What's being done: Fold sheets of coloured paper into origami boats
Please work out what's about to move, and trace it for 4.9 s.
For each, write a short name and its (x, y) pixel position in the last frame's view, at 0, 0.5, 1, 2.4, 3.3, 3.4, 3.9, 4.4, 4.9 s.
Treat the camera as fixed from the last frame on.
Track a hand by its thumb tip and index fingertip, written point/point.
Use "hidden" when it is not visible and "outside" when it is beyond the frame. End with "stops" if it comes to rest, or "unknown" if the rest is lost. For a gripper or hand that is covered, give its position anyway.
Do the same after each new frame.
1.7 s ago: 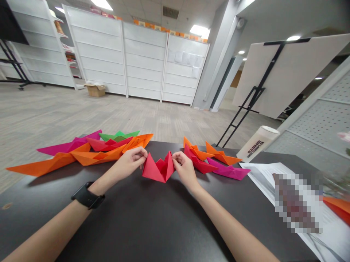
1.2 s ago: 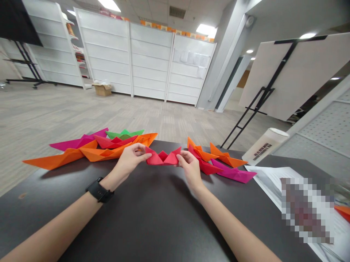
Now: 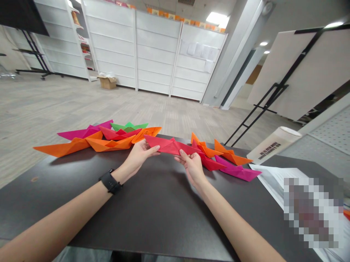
red paper boat: (171, 147) (169, 149) (172, 145) (229, 191) (239, 177) (240, 179) (249, 184) stops
orange origami paper: (148, 133) (148, 133) (148, 133) (148, 133) (148, 133) (148, 133) (148, 133) (148, 133) (162, 139)
left hand: (162, 147)/(160, 144) (165, 149)/(161, 145) (159, 141)/(161, 146) (177, 178)/(178, 164) (176, 177)/(177, 164) (176, 176)/(176, 164) (147, 143)/(147, 138) (139, 147)/(143, 140) (145, 142)/(147, 144)
right hand: (178, 149)/(180, 153) (175, 153)/(175, 152) (188, 145)/(184, 150) (248, 203)/(244, 197) (244, 189)/(247, 174) (243, 189)/(246, 174) (158, 164)/(152, 161) (169, 162)/(163, 156) (172, 158)/(169, 150)

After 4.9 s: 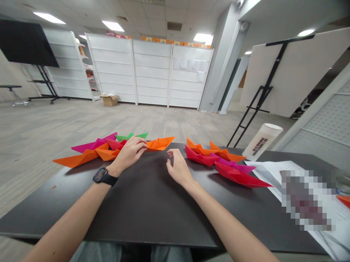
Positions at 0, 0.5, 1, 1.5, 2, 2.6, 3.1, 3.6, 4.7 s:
orange origami paper: (160, 144) (157, 155) (154, 163) (155, 178) (159, 157) (159, 160) (154, 164) (156, 164) (155, 152)
left hand: (146, 148)/(147, 150) (152, 157)/(147, 157) (148, 162)/(145, 148) (154, 153)/(152, 151) (155, 156)/(157, 149) (151, 167)/(158, 158) (155, 167)/(158, 160) (157, 166)/(152, 162) (158, 160)/(153, 161)
right hand: (170, 160)/(167, 153) (163, 161)/(163, 160) (161, 160)/(161, 166) (159, 175)/(152, 174) (163, 157)/(162, 150) (167, 163)/(164, 152) (169, 157)/(168, 154) (169, 160)/(164, 155) (167, 159)/(164, 156)

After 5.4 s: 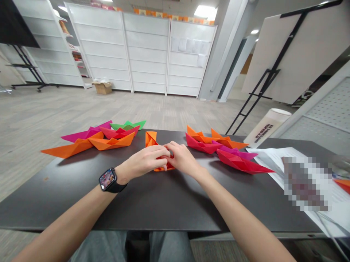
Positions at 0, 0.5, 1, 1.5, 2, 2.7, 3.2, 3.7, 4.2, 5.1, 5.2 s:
orange origami paper: (157, 149) (166, 137) (167, 137) (166, 138) (166, 139) (165, 136) (166, 143) (161, 146) (156, 147) (161, 142) (160, 144)
left hand: (168, 163)/(165, 166) (154, 144)/(153, 124) (145, 134)/(140, 131) (143, 135)/(150, 128) (141, 131)/(143, 131) (139, 127)/(135, 128) (155, 158)/(155, 145) (146, 149)/(143, 142) (145, 141)/(148, 138) (145, 140)/(152, 141) (145, 143)/(152, 145)
right hand: (166, 154)/(163, 151) (179, 135)/(178, 140) (180, 132)/(180, 139) (176, 134)/(178, 140) (175, 136)/(177, 140) (179, 137)/(181, 139) (179, 138)/(179, 135) (182, 152)/(172, 148) (177, 144)/(173, 142) (172, 148)/(166, 145) (168, 152)/(166, 146)

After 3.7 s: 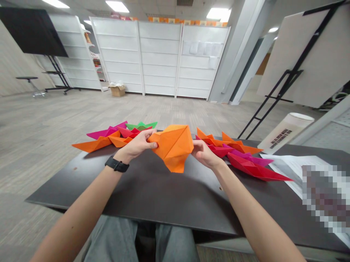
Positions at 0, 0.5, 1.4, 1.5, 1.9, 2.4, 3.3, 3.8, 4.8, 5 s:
orange origami paper: (174, 146) (169, 147) (173, 143) (173, 145) (170, 145) (170, 147) (167, 162) (165, 150) (171, 147) (171, 142)
left hand: (160, 148)/(157, 142) (159, 141)/(162, 139) (159, 140)/(166, 142) (159, 143)/(165, 145) (163, 156)/(164, 155) (160, 153)/(155, 152) (158, 165)/(168, 165) (157, 146)/(161, 148) (160, 140)/(160, 142) (158, 134)/(155, 134)
right hand: (194, 153)/(184, 149) (189, 146)/(185, 143) (185, 148)/(178, 145) (180, 152)/(178, 146) (184, 155)/(178, 155) (182, 151)/(178, 155) (172, 171)/(168, 174) (175, 162)/(174, 163) (188, 150)/(187, 150) (192, 144)/(191, 146)

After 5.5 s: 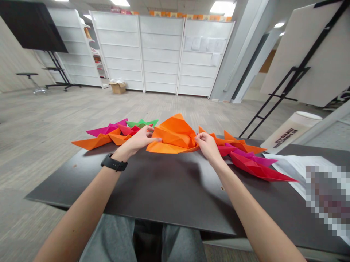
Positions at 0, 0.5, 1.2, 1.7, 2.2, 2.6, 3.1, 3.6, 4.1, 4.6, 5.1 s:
orange origami paper: (174, 136) (173, 131) (175, 138) (168, 126) (175, 134) (167, 157) (170, 160) (170, 132) (175, 138) (166, 145) (156, 196)
left hand: (161, 143)/(159, 132) (151, 125)/(149, 123) (174, 147)/(178, 135) (171, 143)/(170, 147) (171, 150)/(177, 147) (173, 155)/(172, 140) (163, 134)/(163, 127) (153, 126)/(150, 119) (141, 117)/(138, 117) (142, 126)/(130, 124) (133, 235)/(130, 211)
right hand: (196, 138)/(197, 140) (195, 140)/(195, 140) (188, 137)/(187, 139) (183, 144)/(185, 134) (196, 142)/(191, 134) (185, 147)/(177, 134) (198, 142)/(192, 134) (202, 132)/(206, 133) (211, 123)/(212, 123) (197, 143)/(195, 135) (184, 152)/(178, 143)

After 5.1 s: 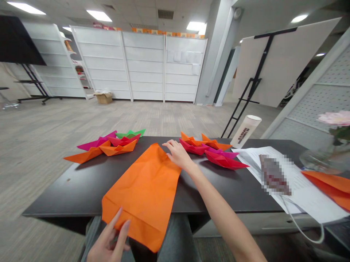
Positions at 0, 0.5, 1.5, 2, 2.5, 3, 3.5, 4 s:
orange origami paper: (145, 193) (151, 213) (150, 193) (146, 186) (148, 192) (145, 196) (146, 200) (148, 193)
left hand: (128, 225)/(124, 209) outside/(109, 233) (121, 202)/(123, 196) (123, 207)/(131, 198) (129, 208)/(132, 191) (130, 210)/(131, 193) (126, 200)/(129, 190) (124, 205)/(131, 193)
right hand: (167, 155)/(161, 148) (171, 209)/(159, 193) (171, 192)/(171, 184) (144, 219)/(141, 197) (172, 203)/(169, 195) (165, 195)/(163, 178) (168, 188)/(168, 185) (169, 189)/(166, 183)

